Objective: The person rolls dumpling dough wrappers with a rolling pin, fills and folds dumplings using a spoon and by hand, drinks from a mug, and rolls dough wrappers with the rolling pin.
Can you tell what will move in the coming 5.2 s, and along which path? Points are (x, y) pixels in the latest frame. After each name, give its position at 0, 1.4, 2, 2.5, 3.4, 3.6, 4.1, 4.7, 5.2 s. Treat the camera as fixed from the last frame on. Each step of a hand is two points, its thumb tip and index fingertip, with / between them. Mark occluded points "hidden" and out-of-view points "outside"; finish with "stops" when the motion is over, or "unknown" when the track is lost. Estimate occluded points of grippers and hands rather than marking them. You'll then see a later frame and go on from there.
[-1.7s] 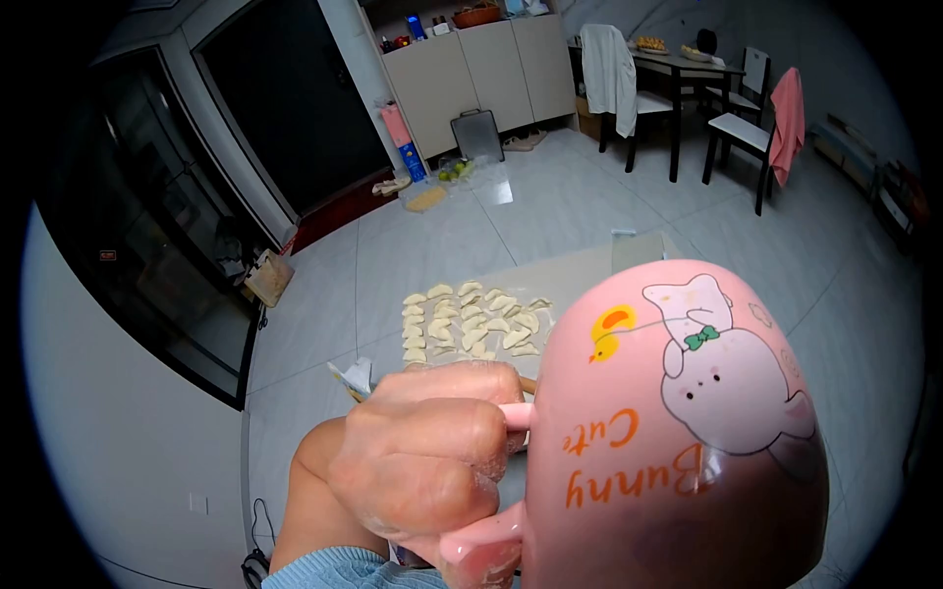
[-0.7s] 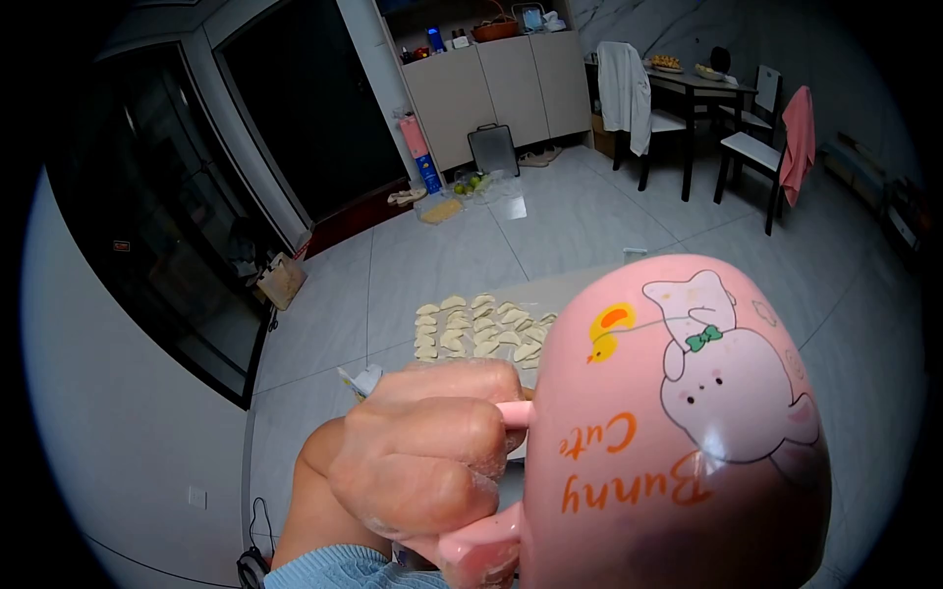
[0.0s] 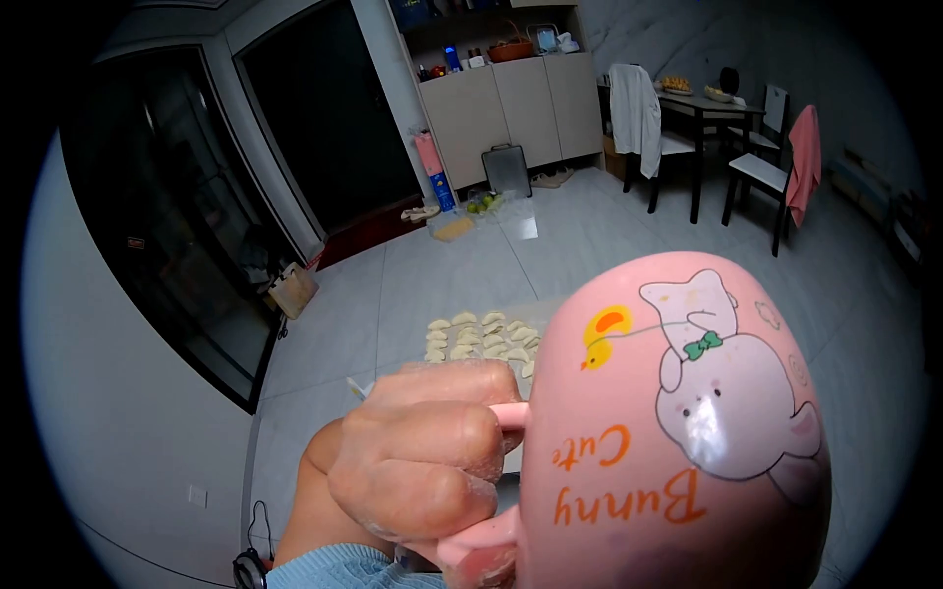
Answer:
pink bunny mug: (670, 427) (685, 550) (716, 530) (639, 356) (605, 305) stops
wooden rolling pin: hidden hidden hidden hidden (575, 403) (575, 403) (551, 408) (547, 396) (556, 382)
round dough wrapper: hidden hidden hidden hidden hidden hidden hidden (494, 398) (518, 423)
left hand: (532, 534)/(467, 497) outside outside (559, 382)/(539, 383) (594, 308)/(597, 319) (594, 312)/(596, 324) (470, 388)/(471, 387) (485, 401)/(484, 393) (503, 422)/(510, 417)
right hand: (590, 389)/(583, 386) (586, 395)/(583, 387) (578, 385)/(575, 376) (595, 395)/(590, 386) (620, 381)/(615, 372) (630, 375)/(625, 365) (574, 419)/(573, 406) (568, 425)/(571, 412) (574, 417)/(579, 402)

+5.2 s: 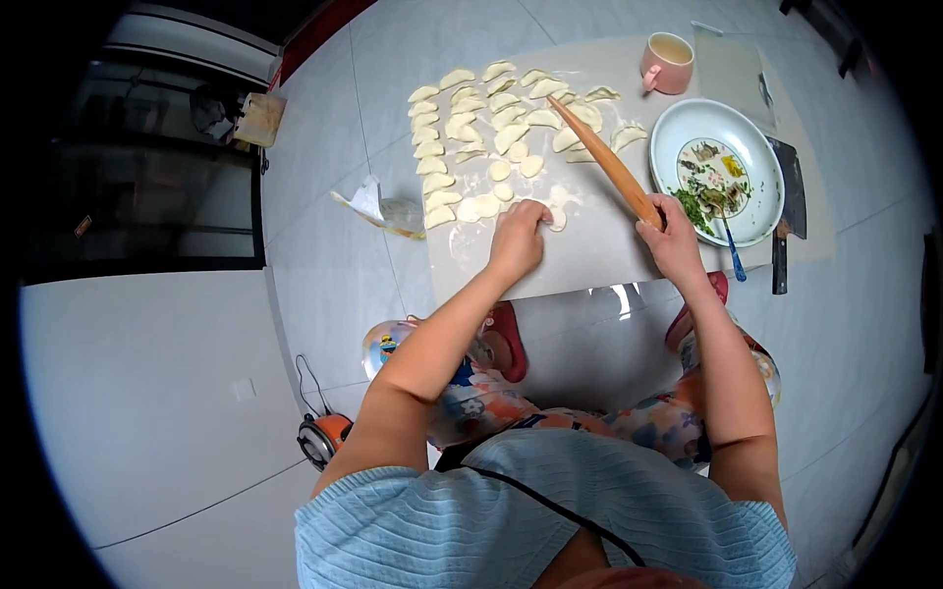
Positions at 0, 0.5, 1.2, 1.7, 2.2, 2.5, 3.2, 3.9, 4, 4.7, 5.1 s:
wooden rolling pin: (616, 169) (614, 162) (607, 195) (562, 234) (549, 247) (548, 216) (540, 208) (564, 257) (567, 268) (542, 243) (544, 261)
round dough wrapper: (556, 218) (559, 229) (565, 246) (558, 235) (558, 235) (558, 235) (558, 235) (564, 234) (564, 234) (538, 245) (538, 245)
left hand: (537, 226)/(545, 219) (604, 207)/(587, 157) (551, 242)/(561, 235) (510, 197)/(476, 172) (506, 233)/(475, 208) (490, 177)/(450, 158) (487, 172)/(448, 153) (560, 231)/(555, 215) (558, 231)/(552, 216) (504, 213)/(472, 186) (511, 252)/(485, 219)
right hand: (641, 225)/(648, 200) (643, 226)/(649, 201) (640, 232)/(643, 208) (589, 229)/(591, 190) (574, 233)/(578, 183) (576, 188)/(589, 146) (561, 177)/(576, 133) (604, 256)/(598, 239) (608, 258)/(603, 246) (567, 226)/(575, 184) (570, 253)/(575, 204)

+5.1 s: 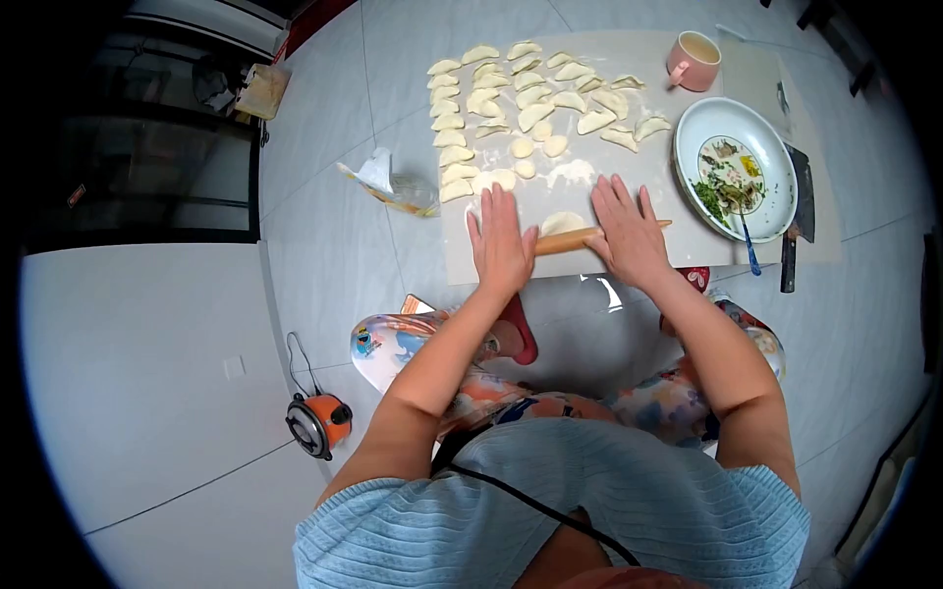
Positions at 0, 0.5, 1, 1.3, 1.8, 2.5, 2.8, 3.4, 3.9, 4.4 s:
wooden rolling pin: (569, 240) (581, 260) (590, 256) (597, 253) (588, 243) (568, 243) (592, 225) (611, 243) (621, 262) (598, 215)
round dough wrapper: (563, 227) (566, 235) (542, 232) (526, 231) (496, 228) stops
round dough wrapper: (554, 146) (554, 146) (557, 145) (567, 163) (587, 228) (587, 228) (587, 228) (595, 214) (611, 222) (600, 222)
left hand: (532, 230)/(507, 195) (549, 226)/(545, 217) (551, 147)/(545, 148) (566, 171)/(563, 160) (529, 242)/(525, 226) (500, 256)/(482, 219) (570, 229)/(555, 191) (590, 213)/(582, 204) (603, 247)/(603, 215) (566, 173)/(538, 138)
right hand: (594, 234)/(602, 186) (617, 255)/(612, 240) (625, 252)/(620, 239) (629, 251)/(622, 234) (620, 245)/(615, 226) unknown

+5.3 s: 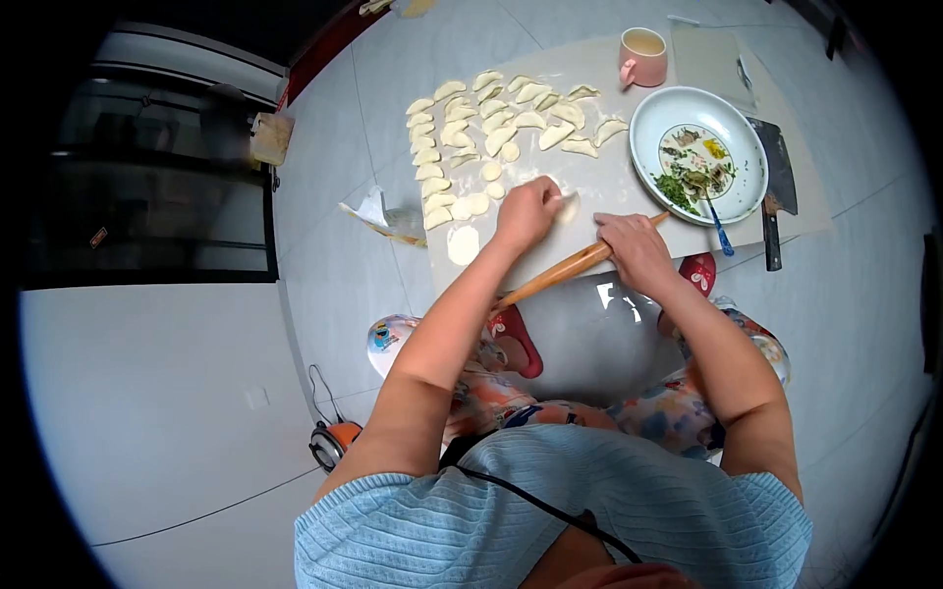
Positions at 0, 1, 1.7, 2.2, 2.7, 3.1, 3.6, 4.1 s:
wooden rolling pin: (578, 262) (578, 275) (568, 214) (555, 227) (563, 254) (548, 215) (565, 255) (566, 263)
round dough wrapper: (566, 211) (579, 203) (557, 237) (557, 237) (557, 237) (557, 237) (570, 233) (558, 236)
left hand: (561, 209)/(554, 204) (590, 239)/(592, 202) (533, 187)/(506, 160) (520, 220)/(495, 194) (539, 272)/(517, 240) (509, 194)/(479, 174) (564, 225)/(558, 212) (531, 248)/(519, 236)
right hand: (616, 249)/(607, 238) (620, 262)/(611, 255) (597, 197)/(607, 163) (580, 209)/(586, 166) (592, 248)/(592, 204) (571, 184)/(580, 147) (604, 254)/(594, 231) (611, 257)/(604, 245)

